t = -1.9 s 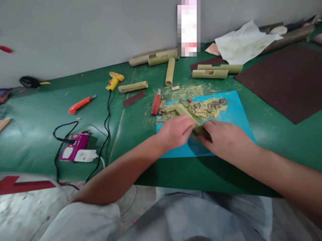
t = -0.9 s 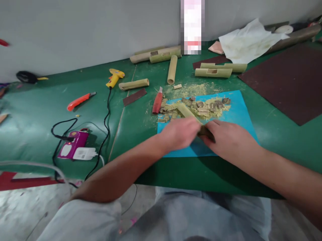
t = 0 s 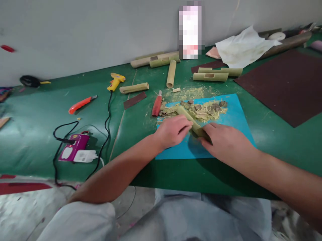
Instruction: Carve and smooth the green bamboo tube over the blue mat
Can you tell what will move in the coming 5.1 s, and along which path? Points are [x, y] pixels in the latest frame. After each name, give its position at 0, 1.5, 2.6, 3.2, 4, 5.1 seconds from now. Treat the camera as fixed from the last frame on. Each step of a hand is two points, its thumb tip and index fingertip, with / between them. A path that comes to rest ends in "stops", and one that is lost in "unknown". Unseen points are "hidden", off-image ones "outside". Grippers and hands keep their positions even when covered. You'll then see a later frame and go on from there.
left hand: [186, 119]/[187, 122] [193, 127]/[192, 131] [191, 127]/[190, 130] [191, 124]/[189, 128] [185, 116]/[183, 122] [184, 115]/[185, 117]
right hand: [203, 136]/[206, 137] [205, 141]/[210, 142] stops

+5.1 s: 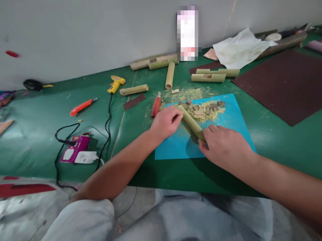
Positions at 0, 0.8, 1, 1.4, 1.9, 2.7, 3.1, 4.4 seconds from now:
dark red sandpaper strip: [134, 102] [134, 102] [134, 102] [134, 102] [134, 102] [135, 100] [136, 102] [153, 108]
left hand: [182, 117]/[183, 119] [188, 123]/[187, 127] [191, 130]/[188, 134] [190, 127]/[189, 130] [181, 118]/[183, 119] [138, 103]/[135, 98] [138, 105]/[133, 95] [154, 98]/[151, 92]
right hand: [204, 139]/[207, 141] [204, 139]/[208, 142] [204, 140]/[206, 143] [203, 139]/[207, 141] [204, 140]/[207, 142] [201, 132]/[201, 130] [199, 134]/[202, 133] [195, 135]/[191, 120]

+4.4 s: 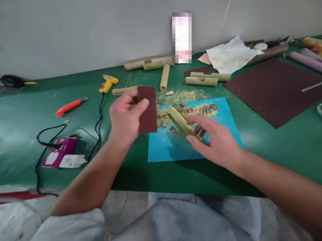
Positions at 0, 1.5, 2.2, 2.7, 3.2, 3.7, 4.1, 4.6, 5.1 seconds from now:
dark red sandpaper strip: [147, 109] [191, 144] [192, 145] [194, 150] [193, 152] [190, 150] [190, 153] [193, 153] [194, 151]
left hand: [149, 99]/[146, 93] [190, 133]/[187, 127] [191, 132]/[188, 132] [191, 131]/[185, 140] [189, 134]/[180, 145] [185, 132]/[176, 140] [185, 134]/[175, 144] [187, 133]/[173, 141] [192, 140]/[183, 135]
right hand: [189, 136]/[186, 121] [191, 132]/[191, 126] [188, 128]/[196, 134] [187, 129]/[197, 137] [188, 132]/[198, 141] [187, 139]/[198, 146] [188, 140]/[197, 148] [188, 140]/[199, 147] [190, 137]/[199, 145]

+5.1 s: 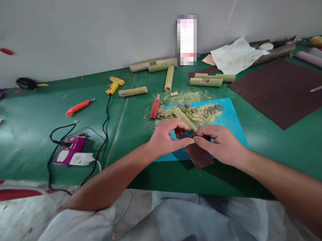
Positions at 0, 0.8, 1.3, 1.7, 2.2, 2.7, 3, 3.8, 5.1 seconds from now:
dark red sandpaper strip: [198, 151] [196, 145] [196, 147] [201, 150] [205, 157] [209, 156] [216, 155] [258, 99] [258, 99]
small dark folded sandpaper piece: hidden hidden hidden hidden hidden hidden [176, 117] [171, 110] [174, 120]
left hand: [197, 140]/[187, 135] [190, 131]/[188, 134] [189, 129]/[188, 127] [194, 132]/[181, 136] [199, 134]/[182, 142] [194, 134]/[183, 143] [182, 122]/[175, 132] [173, 112]/[168, 113] [180, 120]/[182, 116]
right hand: [194, 137]/[204, 145] [195, 135]/[205, 144] [195, 137]/[207, 145] [192, 141]/[209, 146] [189, 147]/[199, 153] [190, 148]/[201, 151] [193, 144]/[200, 148] [259, 78]/[261, 64] [198, 140]/[196, 131]

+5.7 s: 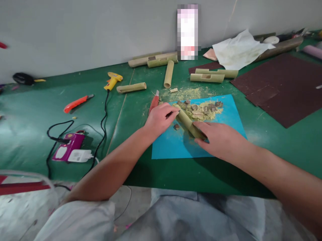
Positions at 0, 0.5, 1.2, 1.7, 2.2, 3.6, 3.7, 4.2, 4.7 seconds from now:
left hand: [176, 112]/[180, 112] [176, 112]/[180, 111] [182, 119]/[185, 117] [182, 120]/[185, 117] [186, 125]/[190, 121] [180, 117]/[183, 114] [180, 117]/[184, 114] [180, 116]/[184, 114] [178, 114]/[181, 113]
right hand: [197, 138]/[195, 132] [198, 138]/[195, 132] [197, 138]/[194, 130] [198, 138]/[196, 133] [200, 137]/[205, 138] stops

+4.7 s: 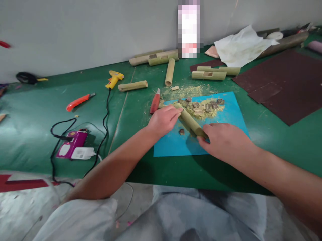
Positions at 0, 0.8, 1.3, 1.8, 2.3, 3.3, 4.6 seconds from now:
left hand: [180, 112]/[183, 111] [183, 118]/[186, 117] [186, 119]/[188, 119] [177, 111]/[180, 109] [182, 116]/[184, 115] stops

